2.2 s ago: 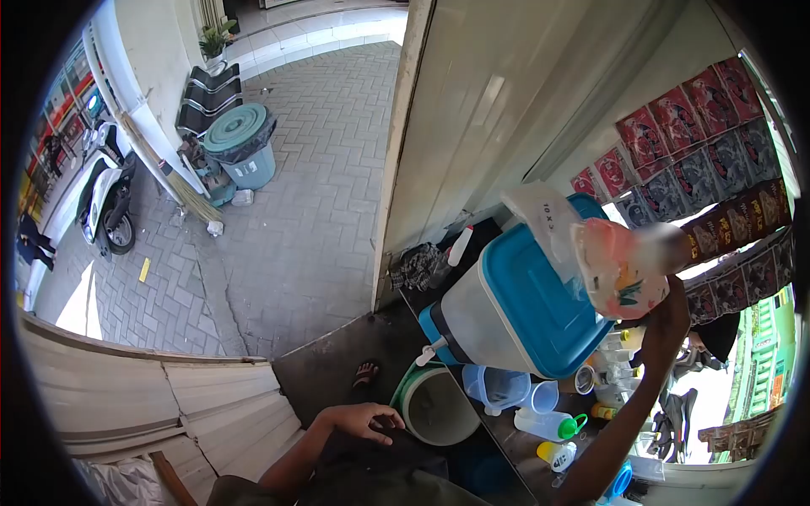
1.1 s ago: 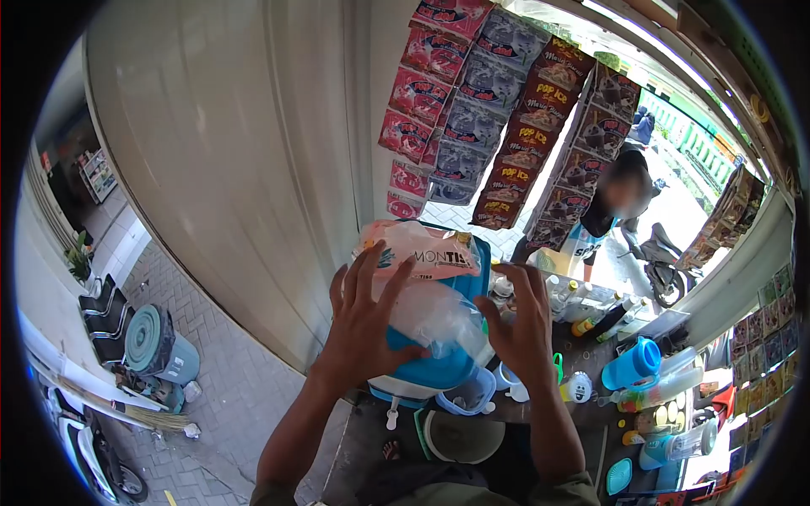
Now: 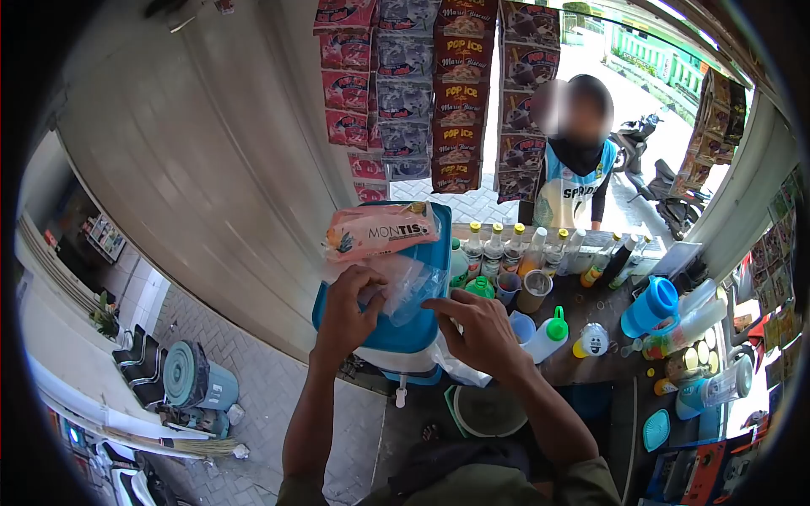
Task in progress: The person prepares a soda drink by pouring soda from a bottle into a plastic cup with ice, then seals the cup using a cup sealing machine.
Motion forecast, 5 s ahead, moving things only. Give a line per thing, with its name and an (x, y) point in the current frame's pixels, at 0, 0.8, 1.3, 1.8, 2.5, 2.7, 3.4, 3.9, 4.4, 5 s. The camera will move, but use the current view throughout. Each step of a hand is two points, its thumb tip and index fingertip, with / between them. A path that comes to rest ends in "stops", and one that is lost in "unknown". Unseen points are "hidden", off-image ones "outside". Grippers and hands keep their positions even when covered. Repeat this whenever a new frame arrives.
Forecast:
flat pack of plastic bags marked 10x30: (395, 285) (400, 285) (416, 305) (412, 301) (407, 295) stops
translucent plastic carrier bag: (458, 362) (483, 352) (546, 301) (376, 266) (359, 273) stops
narrow clear plastic bag: hidden hidden hidden (244, 252) (554, 396) (599, 392) hidden hidden hidden hidden
left hand: (385, 290)/(379, 279) (393, 300)/(397, 286) (386, 295)/(391, 272) (237, 280)/(252, 277) (498, 430)/(501, 419) (557, 411)/(557, 404) (351, 268)/(350, 252) (401, 146)/(387, 90) (615, 330)/(610, 322) (607, 355)/(592, 323)
right hand: (449, 314)/(435, 301) (442, 318)/(445, 311) (585, 150)/(583, 146) (340, 172)/(348, 165) (593, 351)/(601, 328) (631, 363)/(633, 350) (601, 402)/(592, 384) (724, 271)/(724, 268) (701, 274)/(700, 272) (704, 268)/(702, 273)

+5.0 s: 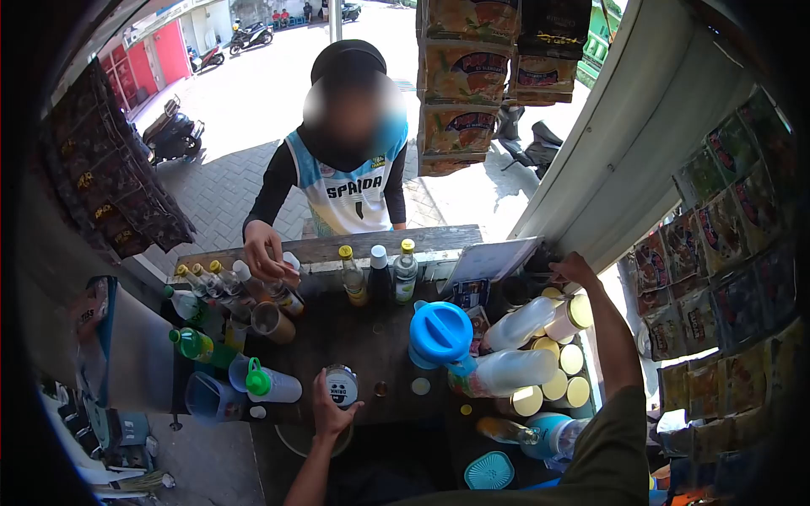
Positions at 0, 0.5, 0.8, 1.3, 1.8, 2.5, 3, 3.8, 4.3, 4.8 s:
sealed cup of yellow drink: (338, 386) (307, 396) (294, 383) (328, 304) (292, 272) (197, 272) (197, 272) hidden hidden hidden
black straw: hidden (600, 288) (344, 343) (364, 236) (315, 194) (266, 150) hidden hidden hidden hidden
folded banknote: hidden (271, 317) (271, 317) (271, 317) (291, 400) (218, 462) (238, 464) (279, 489) (307, 504) hidden
left hand: (361, 404)/(324, 370) (333, 409)/(296, 368) (341, 392)/(290, 336) (315, 359)/(296, 339) (308, 403)/(320, 400) (240, 464)/(243, 458) (271, 478)/(256, 458) unknown
right hand: (552, 269)/(551, 274) (614, 341)/(611, 313) (351, 394)/(349, 375) (327, 315)/(349, 295) (311, 290)/(335, 262) (299, 265)/(333, 225) (265, 462)/(257, 447) unknown

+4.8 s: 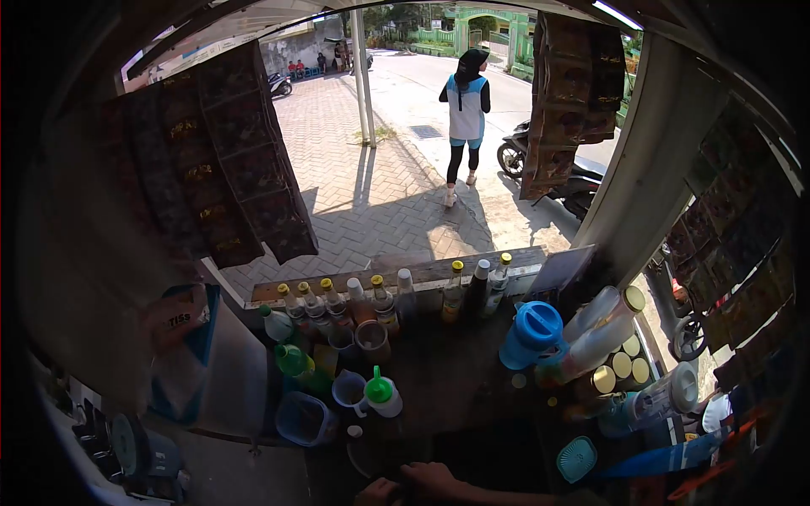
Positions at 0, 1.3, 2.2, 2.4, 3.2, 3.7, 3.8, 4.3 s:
left hand: (398, 497)/(397, 485) outside/(614, 498) unknown
right hand: (408, 493)/(405, 474) outside unknown

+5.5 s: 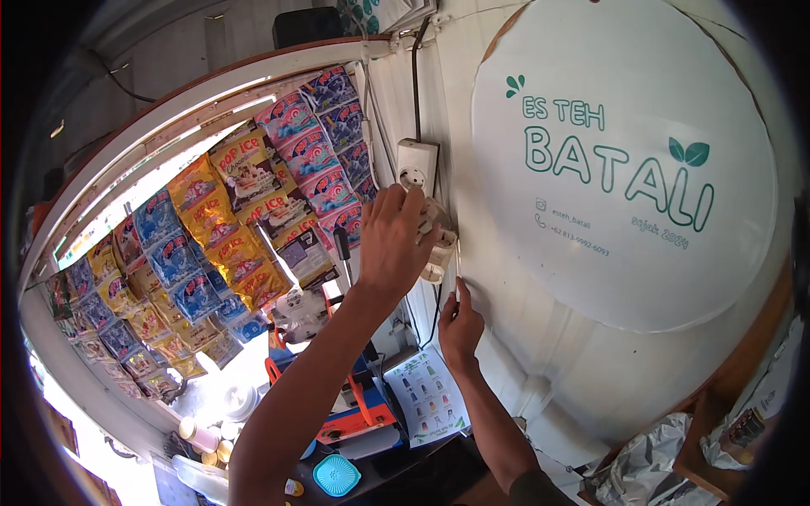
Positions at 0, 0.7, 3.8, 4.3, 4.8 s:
cream multi-socket adapter: (434, 240) (411, 252) hidden hidden hidden
left hand: (434, 228)/(422, 207) (384, 305)/(366, 286) unknown
right hand: (453, 297)/(458, 280) (441, 331)/(450, 303) unknown

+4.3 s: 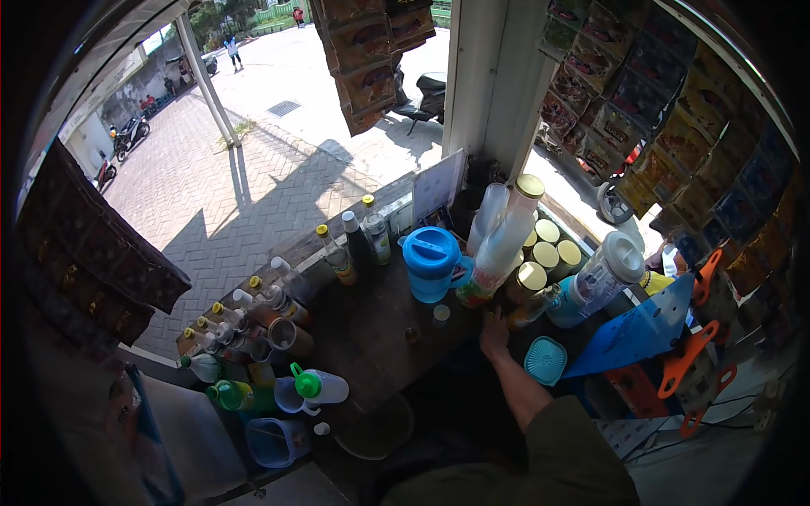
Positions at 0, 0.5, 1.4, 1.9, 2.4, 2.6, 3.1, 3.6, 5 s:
yellow bottle cap: (473, 332) (456, 345) (221, 396) (202, 404) (200, 401) (200, 400) (198, 398) hidden hidden

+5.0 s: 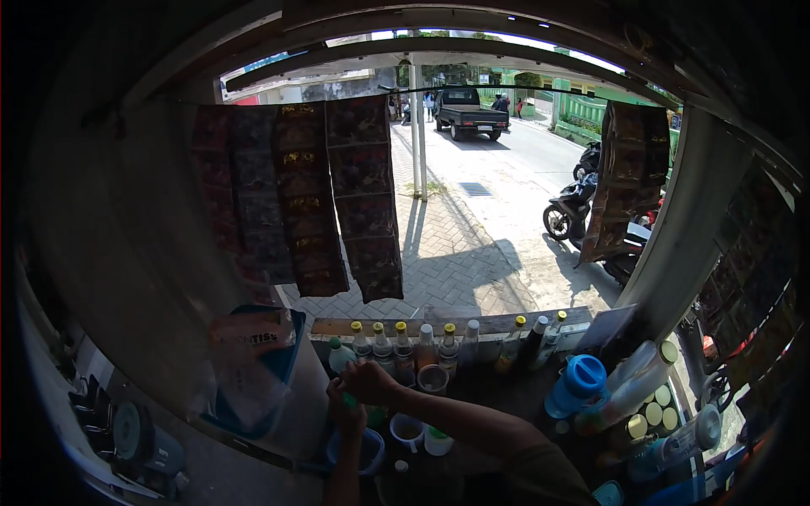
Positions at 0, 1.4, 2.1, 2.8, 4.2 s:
yellow bottle cap: hidden hidden hidden (340, 332) (373, 320)
green soda bottle: (351, 400) hidden (354, 393) (346, 375) (371, 354)
left hand: (361, 394)/(336, 380) (369, 394)/(334, 379) (362, 392)/(331, 379) outside (339, 333)/(335, 317)
right hand: (351, 386)/(352, 379) (344, 386)/(352, 388) (341, 380)/(358, 379) (331, 339)/(353, 333) (364, 317)/(379, 324)

